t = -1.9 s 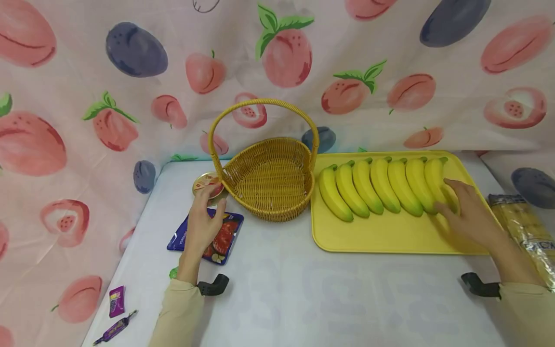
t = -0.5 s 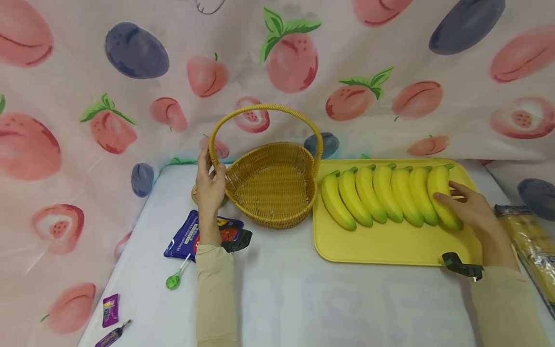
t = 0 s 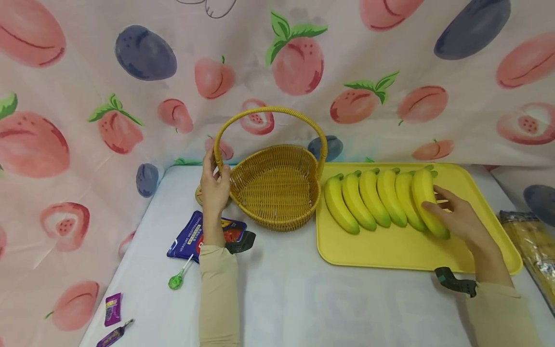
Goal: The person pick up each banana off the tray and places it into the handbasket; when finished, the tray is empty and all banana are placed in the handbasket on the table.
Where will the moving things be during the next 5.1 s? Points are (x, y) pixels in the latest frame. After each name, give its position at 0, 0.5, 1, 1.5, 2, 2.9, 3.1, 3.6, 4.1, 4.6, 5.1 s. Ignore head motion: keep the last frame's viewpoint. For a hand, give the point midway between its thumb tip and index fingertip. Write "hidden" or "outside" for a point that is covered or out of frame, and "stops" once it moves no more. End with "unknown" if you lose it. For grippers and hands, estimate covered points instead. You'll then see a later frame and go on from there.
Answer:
yellow banana: (424, 202) (384, 204) (330, 199) (320, 189) (292, 189) (252, 199) stops
right hand: (428, 194) (388, 200) (334, 194) (324, 188) (296, 186) (254, 197) (253, 197) (264, 189) (293, 190) (341, 191) (393, 180)

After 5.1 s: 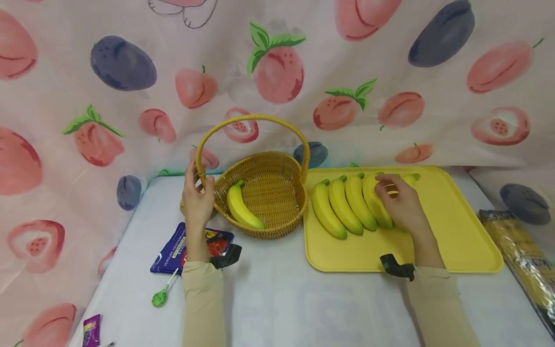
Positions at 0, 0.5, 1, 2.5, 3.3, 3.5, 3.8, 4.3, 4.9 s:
yellow banana: (410, 180) (410, 180) (408, 198) (368, 199) (314, 218) (300, 214) (286, 201) (268, 190) (255, 194)
right hand: (377, 183) (411, 185) (411, 191) (373, 193) (323, 219) (310, 214) (294, 199) (269, 185) (255, 190)

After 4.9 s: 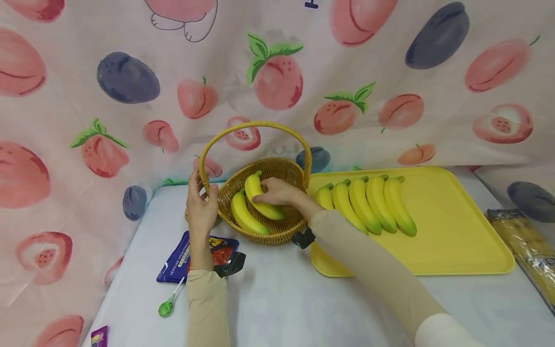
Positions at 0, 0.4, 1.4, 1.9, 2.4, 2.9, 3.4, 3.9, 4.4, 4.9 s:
yellow banana: (396, 205) (396, 205) (396, 205) (396, 205) (396, 205) (396, 205) (395, 205) (396, 203) (389, 201) (370, 203)
right hand: (258, 196) (256, 203) (272, 195) (300, 196) (339, 192) (388, 187) (395, 199) (397, 196) (388, 193) (371, 198)

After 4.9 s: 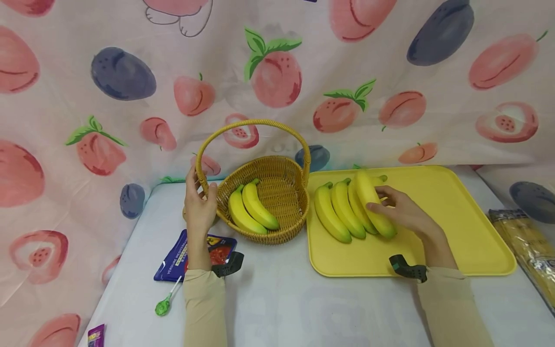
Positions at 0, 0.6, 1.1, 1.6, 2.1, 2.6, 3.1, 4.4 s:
yellow banana: (369, 203) (338, 213) (309, 216) (290, 207) (276, 192) (270, 194) (272, 203) (271, 202)
right hand: (370, 198) (342, 215) (314, 219) (291, 202) (274, 187) (267, 188) (267, 193) (311, 198)

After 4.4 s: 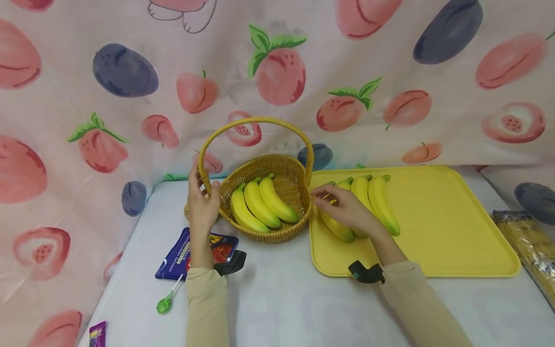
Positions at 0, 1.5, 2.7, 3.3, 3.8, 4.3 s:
yellow banana: (380, 203) (378, 201) (366, 201) (336, 214) (307, 217) (290, 212)
right hand: (314, 197) (380, 193) (369, 193) (338, 210) (312, 217) (291, 209)

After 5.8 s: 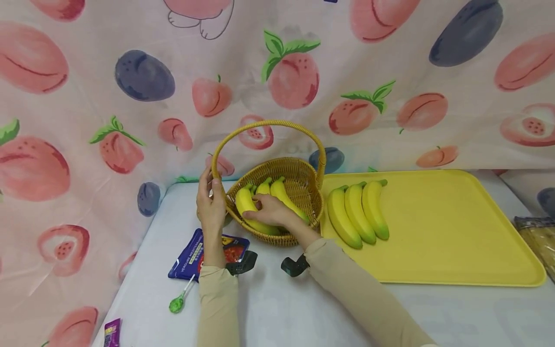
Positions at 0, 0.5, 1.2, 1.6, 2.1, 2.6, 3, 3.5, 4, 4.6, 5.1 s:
yellow banana: (373, 210) (373, 210) (373, 210) (373, 210) (373, 210) (373, 210) (373, 210) (376, 208) (373, 209) (369, 208) (359, 223)
right hand: (249, 205) (250, 206) (282, 201) (309, 200) (348, 190) (371, 191) (373, 198) (373, 201) (372, 200) (360, 204) (352, 219)

